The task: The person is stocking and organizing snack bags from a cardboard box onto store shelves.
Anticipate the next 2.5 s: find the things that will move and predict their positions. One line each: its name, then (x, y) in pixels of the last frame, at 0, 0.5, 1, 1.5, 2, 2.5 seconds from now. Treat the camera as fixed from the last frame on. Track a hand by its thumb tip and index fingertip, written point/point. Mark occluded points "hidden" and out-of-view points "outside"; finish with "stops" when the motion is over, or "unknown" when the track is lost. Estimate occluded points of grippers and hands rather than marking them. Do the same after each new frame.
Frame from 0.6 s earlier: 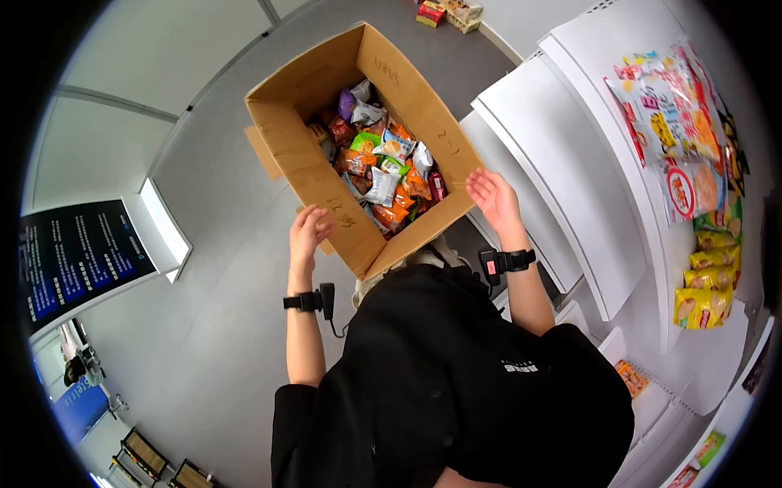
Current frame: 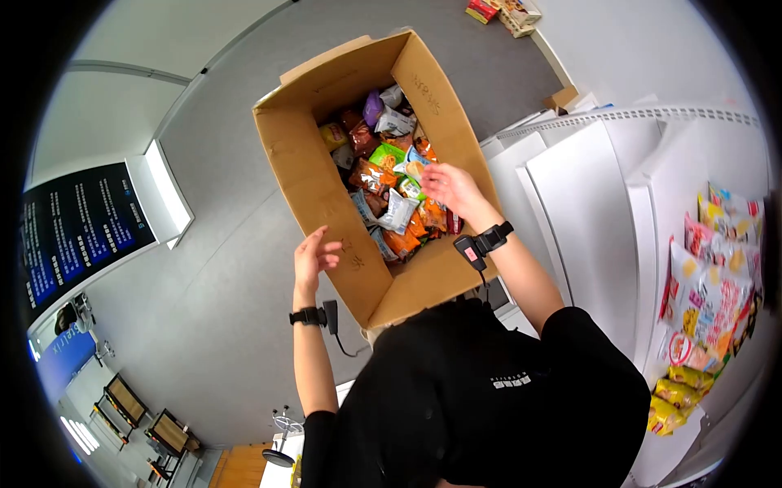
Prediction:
yellow snack bag: (332, 134) (332, 134) (329, 133) (339, 139) (400, 234) (430, 388)
left hand: (317, 232)/(326, 228) (316, 229)/(328, 233) (317, 237)/(330, 242) (319, 234)/(332, 239) (336, 248)/(339, 241) (417, 401)/(406, 392)
right hand: (436, 167)/(427, 170) (382, 159)/(382, 163) (325, 141)/(323, 147) (346, 147)/(346, 150) (420, 227)/(414, 225) (453, 408)/(450, 398)

